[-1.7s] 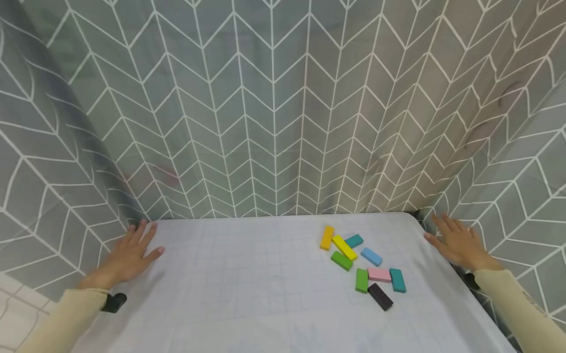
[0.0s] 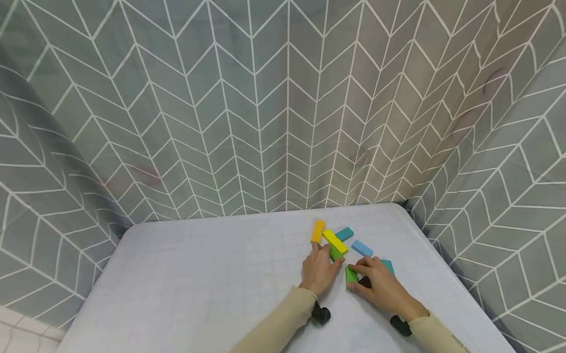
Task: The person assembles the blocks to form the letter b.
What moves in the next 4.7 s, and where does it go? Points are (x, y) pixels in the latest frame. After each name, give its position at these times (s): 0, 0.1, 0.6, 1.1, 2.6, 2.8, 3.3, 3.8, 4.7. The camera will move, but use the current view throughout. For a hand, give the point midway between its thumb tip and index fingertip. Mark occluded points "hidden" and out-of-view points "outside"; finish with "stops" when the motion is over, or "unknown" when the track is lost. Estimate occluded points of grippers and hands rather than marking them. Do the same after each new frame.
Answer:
green block: (335, 253) (335, 252) (336, 255) (325, 265) (283, 280) stops
green block: (351, 277) (352, 278) (350, 279) (334, 287) (286, 304) stops
left hand: (336, 256) (335, 251) (334, 255) (325, 264) (282, 281) (282, 280) (282, 280) (279, 287) (289, 305)
right hand: (348, 279) (349, 279) (348, 281) (333, 289) (284, 310) (283, 311) (283, 306) (322, 232) (305, 230)

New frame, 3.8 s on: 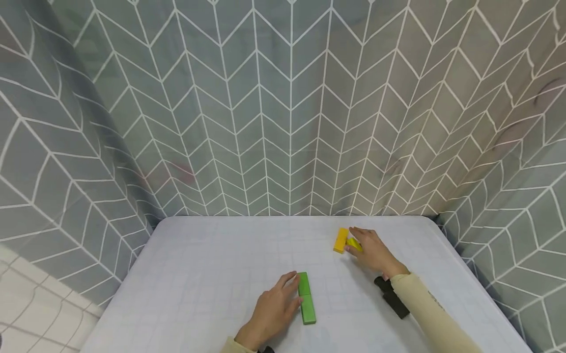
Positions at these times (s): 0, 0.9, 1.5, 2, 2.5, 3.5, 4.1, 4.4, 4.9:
orange block: (341, 240) (331, 238) (302, 235) (298, 249) (300, 260) stops
yellow block: (354, 243) (354, 243) (354, 243) (354, 243) (354, 243) (354, 243) (352, 246) (344, 239) (324, 230)
left hand: (301, 291) (310, 310) stops
right hand: (347, 240) (329, 237) (301, 234) (295, 248) (296, 260) (350, 251) (352, 251) (343, 243) (322, 234)

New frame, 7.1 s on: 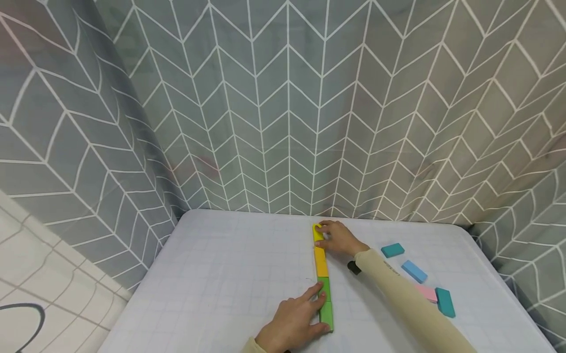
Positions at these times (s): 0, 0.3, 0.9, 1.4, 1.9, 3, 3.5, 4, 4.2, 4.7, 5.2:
teal block: (393, 250) (393, 250) (394, 252) (377, 255) (349, 261) (337, 264) stops
right hand: (315, 237) (320, 231) (394, 252) (378, 259) (350, 263) (336, 267) (328, 249) (322, 253) (322, 253) (325, 251) (385, 255)

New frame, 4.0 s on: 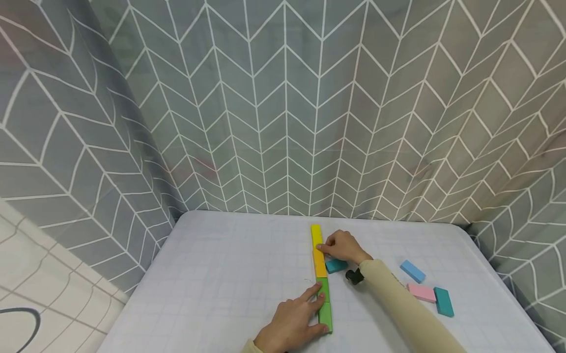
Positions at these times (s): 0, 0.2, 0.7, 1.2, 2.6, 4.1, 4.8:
light blue block: (413, 272) (413, 272) (413, 272) (413, 272) (368, 262) (358, 263) (359, 265)
right hand: (321, 253) (321, 253) (324, 251) (384, 255) (364, 267) (353, 268) (406, 273)

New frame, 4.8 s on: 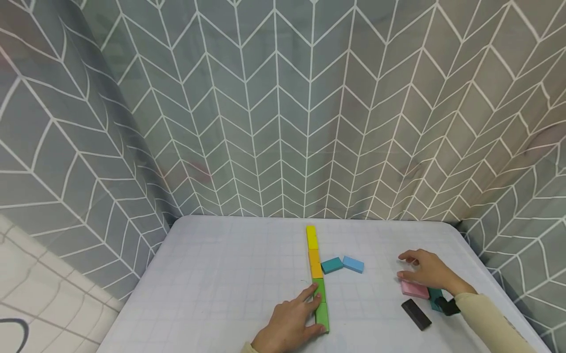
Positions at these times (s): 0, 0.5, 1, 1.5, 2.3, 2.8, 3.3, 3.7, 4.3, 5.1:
pink block: (415, 289) (413, 289) (410, 289) (401, 284) (382, 284) (373, 283) stops
dark brown block: (417, 315) (417, 315) (417, 315) (417, 315) (417, 315) (417, 315) (417, 315) (417, 315) (415, 315) (401, 313)
right hand: (400, 271) (418, 286) (413, 293) (402, 291) (380, 289) (370, 286) (369, 286) (386, 292) (411, 320) (403, 315)

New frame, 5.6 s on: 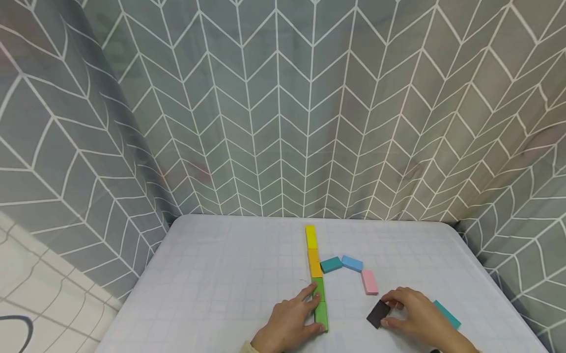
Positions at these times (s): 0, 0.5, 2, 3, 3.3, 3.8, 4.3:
dark brown block: (378, 314) (359, 310) (341, 316) stops
teal block: (447, 315) (447, 315) (447, 315) (432, 309) (422, 307) (405, 309) (375, 307)
right hand: (381, 317) (362, 315) (377, 303) (425, 311) (417, 305) (405, 314) (374, 313)

